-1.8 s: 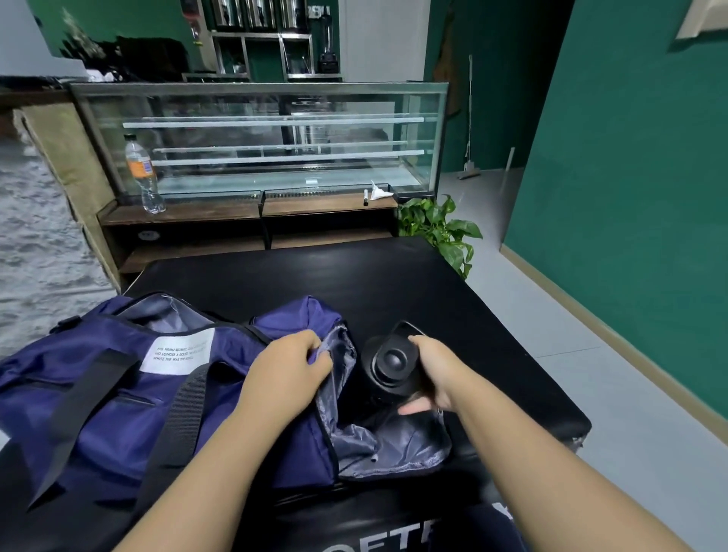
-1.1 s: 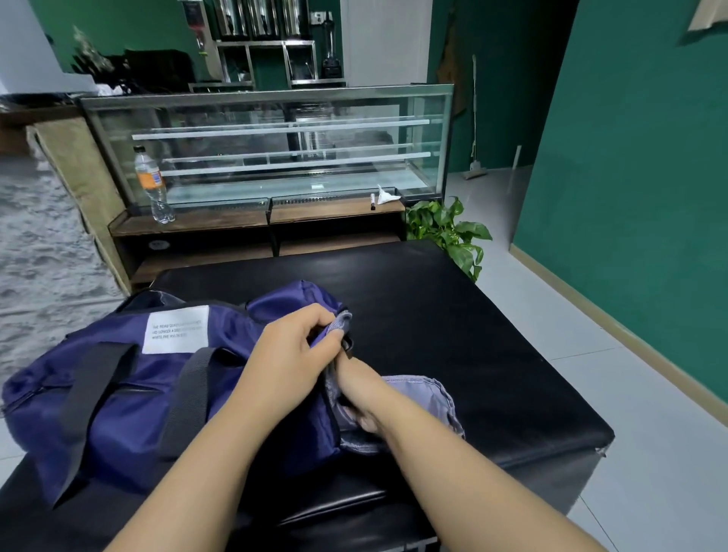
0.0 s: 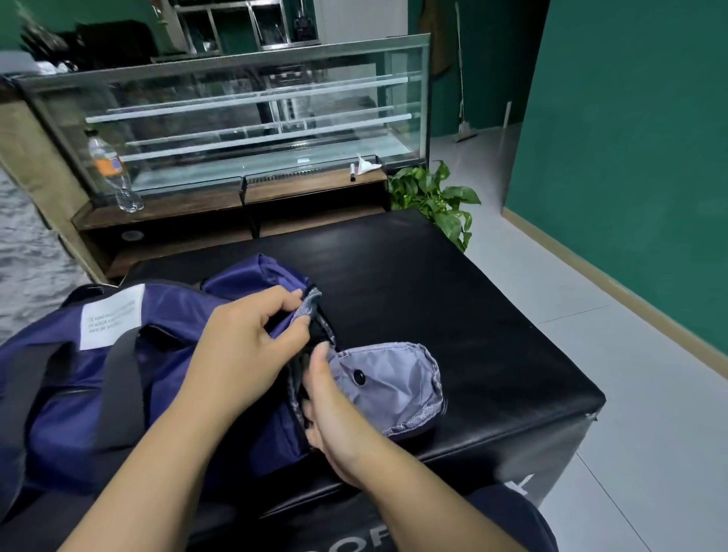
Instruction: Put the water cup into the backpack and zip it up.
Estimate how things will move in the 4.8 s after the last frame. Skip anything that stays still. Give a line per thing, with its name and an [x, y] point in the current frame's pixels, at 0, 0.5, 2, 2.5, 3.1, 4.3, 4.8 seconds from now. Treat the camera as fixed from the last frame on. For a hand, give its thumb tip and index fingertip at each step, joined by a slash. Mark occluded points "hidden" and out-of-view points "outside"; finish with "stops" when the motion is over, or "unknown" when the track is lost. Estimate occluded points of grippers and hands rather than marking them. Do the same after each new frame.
navy blue duffel bag: [154, 381] [151, 405] [184, 386] [186, 387] [179, 389] [163, 384] [147, 392]
left hand: [307, 317]/[308, 320] [326, 373]/[326, 360] [71, 365]/[67, 349] [31, 341]/[29, 363] outside outside [120, 307]/[128, 267]
right hand: [307, 342]/[274, 347] [310, 340]/[313, 349] [79, 330]/[49, 289] [46, 329]/[66, 325] [4, 343]/[20, 328] [124, 299]/[135, 296] [145, 288]/[145, 287]

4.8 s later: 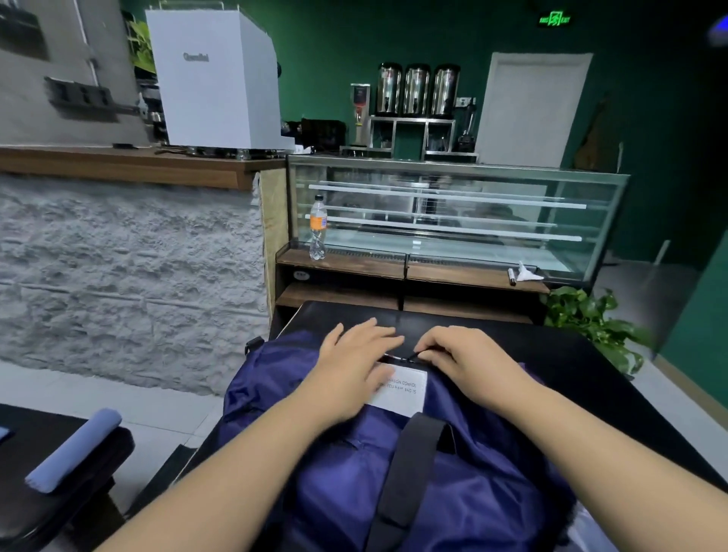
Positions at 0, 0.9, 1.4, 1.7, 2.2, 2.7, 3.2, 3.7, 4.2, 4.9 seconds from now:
navy blue duffel bag: [392, 444] [397, 463] [396, 462] [375, 453] [404, 460] [403, 457] [373, 461] [369, 463] [381, 471] [400, 491]
left hand: [389, 358]/[401, 326] [382, 372]/[391, 368] [599, 440]/[595, 416] [559, 460]/[542, 410] [584, 469]/[591, 434] [584, 493]/[559, 484] [575, 496]/[558, 493] [581, 501]/[561, 494] [584, 512]/[563, 443] [591, 417]/[586, 421]
right hand: [419, 350]/[413, 348] [559, 406]/[546, 399] [629, 511]/[602, 487] outside/[647, 541] [593, 502]/[591, 504] [575, 511]/[564, 482] [532, 487]/[522, 489] [545, 486]/[544, 498] [569, 432]/[580, 464] [581, 427]/[582, 448]

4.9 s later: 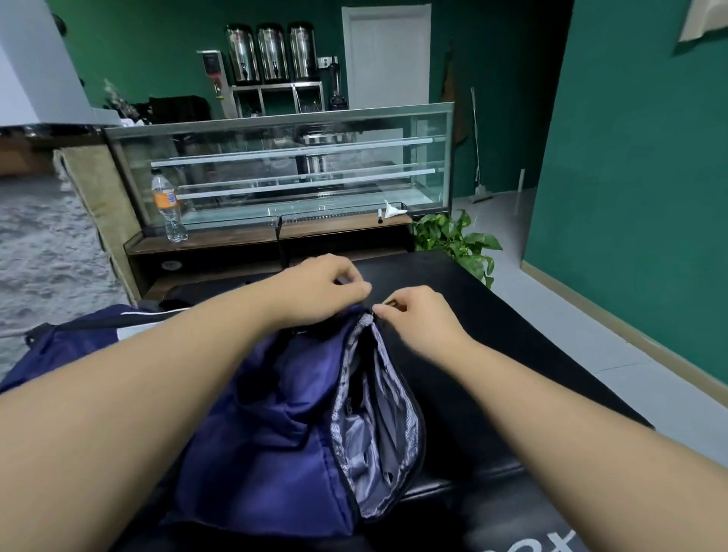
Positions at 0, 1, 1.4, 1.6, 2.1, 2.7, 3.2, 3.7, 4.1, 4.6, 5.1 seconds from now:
navy blue duffel bag: [193, 410] [198, 402] [197, 404] [192, 402] [189, 411] [184, 421] [199, 412] [220, 404] stops
left hand: [366, 286]/[366, 292] [377, 309]/[383, 320] [372, 303]/[380, 314] [382, 320]/[392, 330] [350, 392]/[365, 395] [328, 384]/[351, 342] [162, 395]/[146, 355] [30, 407]/[39, 424] [32, 400]/[34, 394] [51, 400]/[26, 413] [61, 396]/[40, 422]
right hand: [374, 302]/[381, 321] [391, 321]/[387, 330] [369, 415]/[365, 421] [372, 414]/[357, 419] [371, 422]/[367, 419] [348, 498]/[360, 447] [252, 404]/[268, 300] [262, 424]/[276, 333] [263, 430]/[269, 335] stops

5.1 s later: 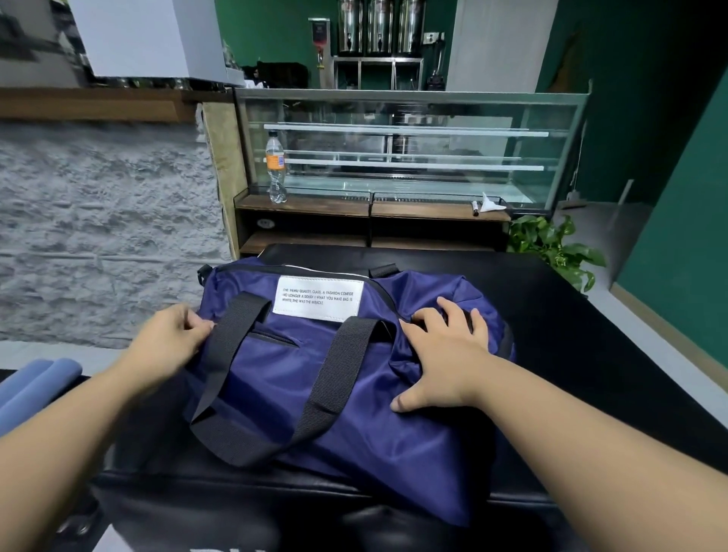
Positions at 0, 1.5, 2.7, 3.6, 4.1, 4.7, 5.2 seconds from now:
navy blue duffel bag: [341, 364] [397, 353] [379, 360] [386, 339] [397, 340] [400, 340] [414, 351]
left hand: [211, 324]/[198, 343] [362, 392]/[362, 393] [249, 327]/[204, 299] [433, 399]/[412, 359] [391, 403]/[401, 371] [361, 409]/[332, 445] [394, 419]/[391, 440]
right hand: [389, 402]/[392, 315] [356, 405]/[343, 379] [466, 359]/[514, 350] [411, 306]/[426, 274] [458, 364]/[477, 325] [342, 495]/[375, 453] [395, 480]/[418, 475]

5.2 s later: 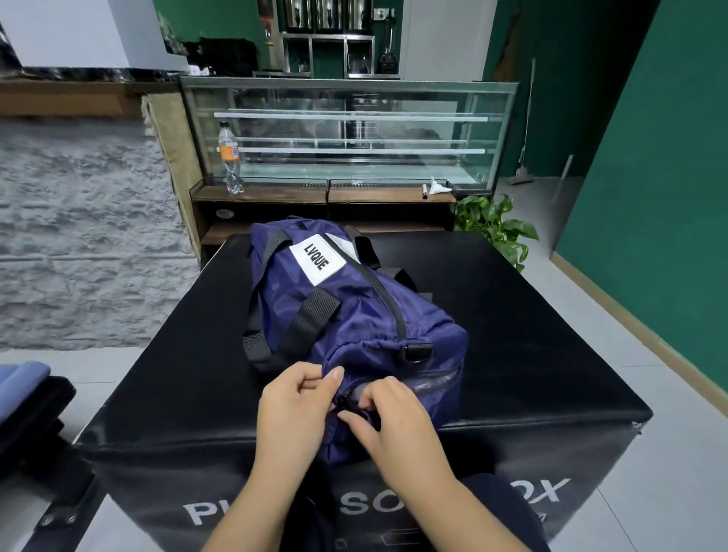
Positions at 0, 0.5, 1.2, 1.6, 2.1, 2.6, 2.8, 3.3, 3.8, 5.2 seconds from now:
navy blue duffel bag: [353, 319] [352, 336] [364, 395] [362, 404] [372, 403] [380, 400] [383, 397] [416, 347] [425, 362] [417, 368]
left hand: [340, 370]/[337, 384] [330, 394]/[326, 412] [364, 452]/[356, 482] [357, 475]/[348, 509] [408, 506]/[399, 525] [474, 452]/[475, 468] [424, 431]/[438, 436] [337, 385]/[334, 359] [279, 326]/[274, 290] [295, 323]/[268, 292]
right hand: [341, 412]/[358, 408] [336, 433]/[354, 438] [395, 488]/[410, 498] [431, 470]/[454, 501] [517, 396]/[522, 392] [457, 454]/[476, 399] [483, 428]/[482, 432] [536, 347]/[550, 349] [338, 406]/[354, 387] [474, 320]/[474, 301]

